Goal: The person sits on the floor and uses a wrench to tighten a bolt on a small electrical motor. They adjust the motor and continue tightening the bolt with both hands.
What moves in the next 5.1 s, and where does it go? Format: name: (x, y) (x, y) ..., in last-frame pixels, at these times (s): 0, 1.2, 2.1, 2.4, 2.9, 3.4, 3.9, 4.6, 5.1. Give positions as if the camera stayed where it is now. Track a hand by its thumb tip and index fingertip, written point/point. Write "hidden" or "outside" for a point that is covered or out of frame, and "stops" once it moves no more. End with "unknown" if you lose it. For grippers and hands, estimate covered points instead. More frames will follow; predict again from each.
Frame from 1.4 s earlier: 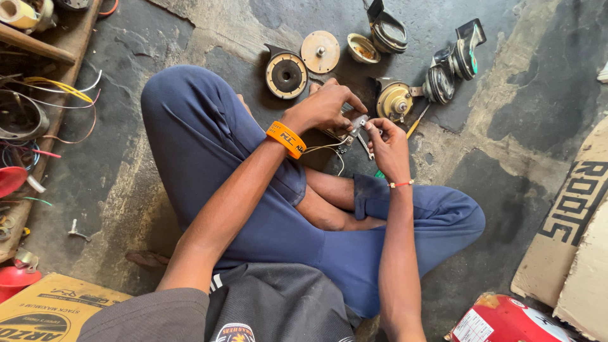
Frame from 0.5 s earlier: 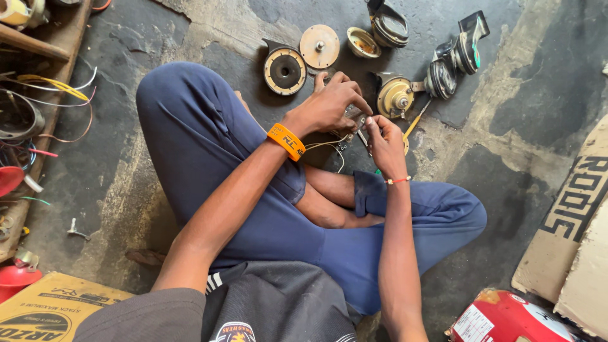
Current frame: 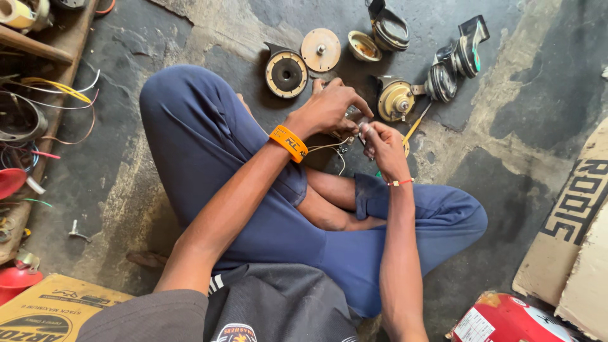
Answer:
small flat silver metal tool: (364, 131) (368, 128) (367, 134) (375, 127) (382, 129) (367, 136) stops
right hand: (364, 126)/(361, 139) (373, 124)/(368, 134) (368, 130)/(366, 141) (375, 124)/(374, 137) (382, 125)/(380, 140) (367, 132)/(367, 144) (367, 134)/(361, 141) (372, 131)/(366, 140) (369, 133)/(365, 144)

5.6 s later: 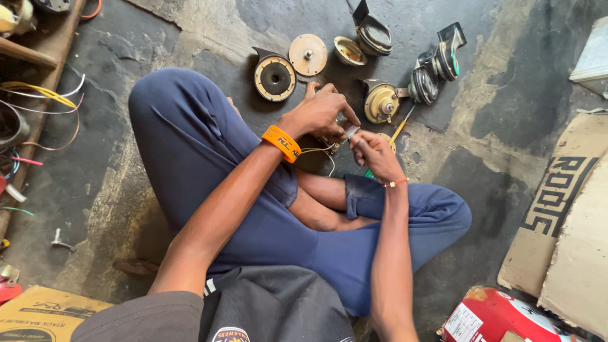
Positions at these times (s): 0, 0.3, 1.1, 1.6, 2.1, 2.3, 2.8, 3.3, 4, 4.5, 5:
small flat silver metal tool: (353, 137) (359, 134) (371, 129) (365, 126) (368, 126) (368, 126) (359, 131) (357, 130) (355, 134) (355, 133) (353, 138)
left hand: (338, 141)/(351, 127) (340, 142)/(353, 126) (344, 138)/(356, 116) (351, 108)/(361, 101) (344, 111)/(340, 95) (343, 125)/(338, 113) (344, 128)/(342, 102) (346, 128)/(348, 116) (344, 140)/(355, 124) stops
right hand: (355, 137)/(352, 148) (360, 131)/(358, 143) (372, 126)/(365, 136) (371, 127)/(359, 126) (379, 124)/(362, 122) (377, 125)/(361, 121) (360, 131)/(358, 127) (358, 131)/(358, 129) (357, 132)/(353, 145) (357, 132)/(355, 147) (352, 135)/(349, 150)

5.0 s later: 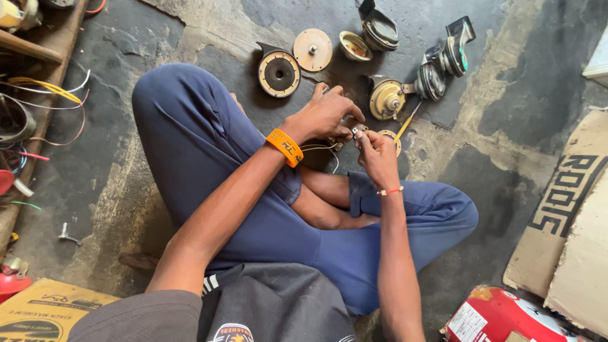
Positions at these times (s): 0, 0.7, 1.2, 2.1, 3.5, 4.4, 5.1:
small flat silver metal tool: (358, 135) (363, 132) (357, 135) (363, 130) (378, 126) (358, 134) (363, 144)
right hand: (357, 132)/(354, 147) (364, 129)/(360, 144) (358, 132)/(355, 144) (365, 130)/(362, 145) (379, 125)/(373, 139) (359, 133)/(359, 138) (368, 202)/(387, 175)

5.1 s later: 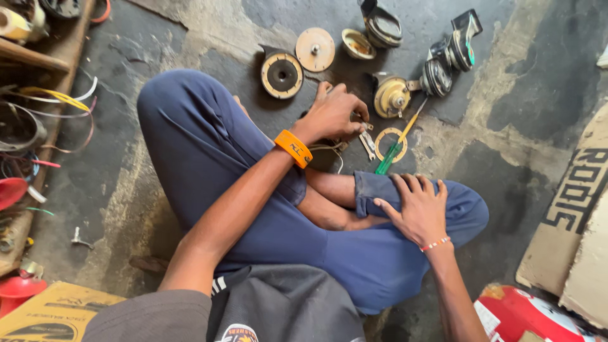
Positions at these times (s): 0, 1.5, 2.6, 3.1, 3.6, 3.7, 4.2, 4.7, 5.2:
left hand: (361, 132)/(362, 124) (361, 134)/(362, 127) (351, 137)/(368, 123) (353, 138)/(369, 123) (357, 146)/(372, 129) stops
right hand: (375, 201)/(394, 172) (434, 198)/(477, 181) (369, 138)/(363, 144) (370, 138)/(365, 146) stops

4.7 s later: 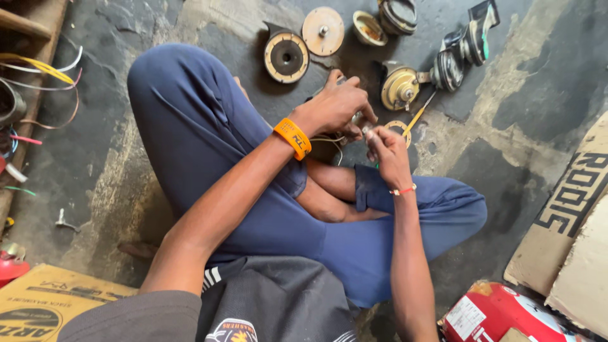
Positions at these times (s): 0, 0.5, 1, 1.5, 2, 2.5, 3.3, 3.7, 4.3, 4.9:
small flat silver metal tool: (368, 133) (369, 130) (368, 130) (365, 135) (376, 122) (367, 131) stops
left hand: (355, 141)/(370, 123) (355, 139)/(368, 121) (356, 139)/(370, 120) (354, 139)/(368, 120) (345, 126)/(363, 114) (350, 137)/(367, 110) stops
right hand: (372, 130)/(368, 139) (369, 131)/(366, 141) (368, 131)/(365, 142) (370, 130)/(365, 139) (380, 124)/(374, 122) (364, 128)/(363, 130) (366, 128)/(364, 146) stops

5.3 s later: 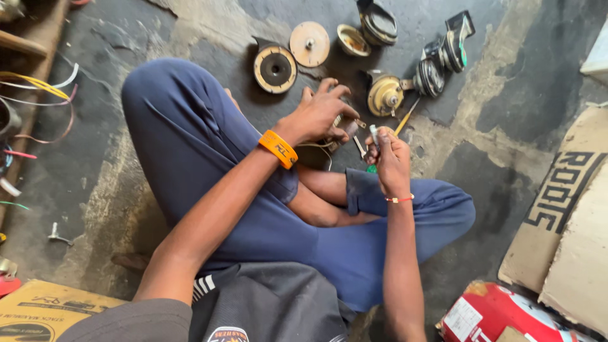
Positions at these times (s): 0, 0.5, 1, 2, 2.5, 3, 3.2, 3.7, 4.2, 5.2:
small flat silver metal tool: (373, 134) (363, 136) (361, 139) (394, 139) (364, 136) (360, 139) (357, 141) (361, 137) stops
right hand: (382, 128)/(370, 140) (372, 137)/(361, 137) (361, 135)/(361, 137) (400, 129)/(390, 133) (369, 139)/(371, 131) (360, 138)/(356, 149) (359, 139)/(355, 151) (365, 136)/(361, 149) stops

